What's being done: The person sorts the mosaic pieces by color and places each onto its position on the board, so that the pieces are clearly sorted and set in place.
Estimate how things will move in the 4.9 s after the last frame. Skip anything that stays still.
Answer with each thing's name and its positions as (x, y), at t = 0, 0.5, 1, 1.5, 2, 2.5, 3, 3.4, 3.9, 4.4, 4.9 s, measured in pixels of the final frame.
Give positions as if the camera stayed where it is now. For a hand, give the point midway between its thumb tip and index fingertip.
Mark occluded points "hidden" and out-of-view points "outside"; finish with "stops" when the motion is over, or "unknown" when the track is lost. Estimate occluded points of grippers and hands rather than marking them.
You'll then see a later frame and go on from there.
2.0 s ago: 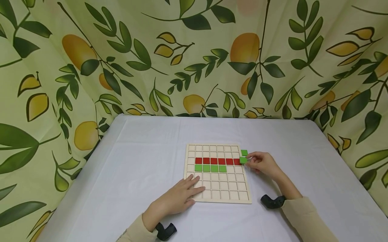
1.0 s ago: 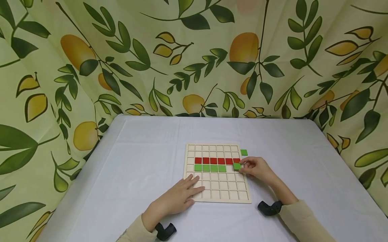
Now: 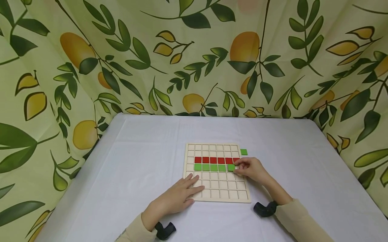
right hand: (237, 170) (236, 171) (235, 171) (236, 171) (239, 168) (244, 163) (249, 158) (250, 155) stops

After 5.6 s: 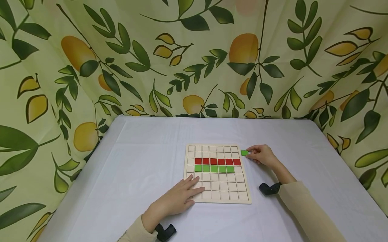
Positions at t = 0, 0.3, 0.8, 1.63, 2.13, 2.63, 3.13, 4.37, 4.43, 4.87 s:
green square mosaic tile: (245, 153) (245, 153) (245, 154) (243, 156) (242, 158) (241, 160) (241, 164) (239, 168) stops
right hand: (250, 154) (250, 154) (250, 155) (248, 158) (247, 160) (246, 163) (245, 166) (244, 171) stops

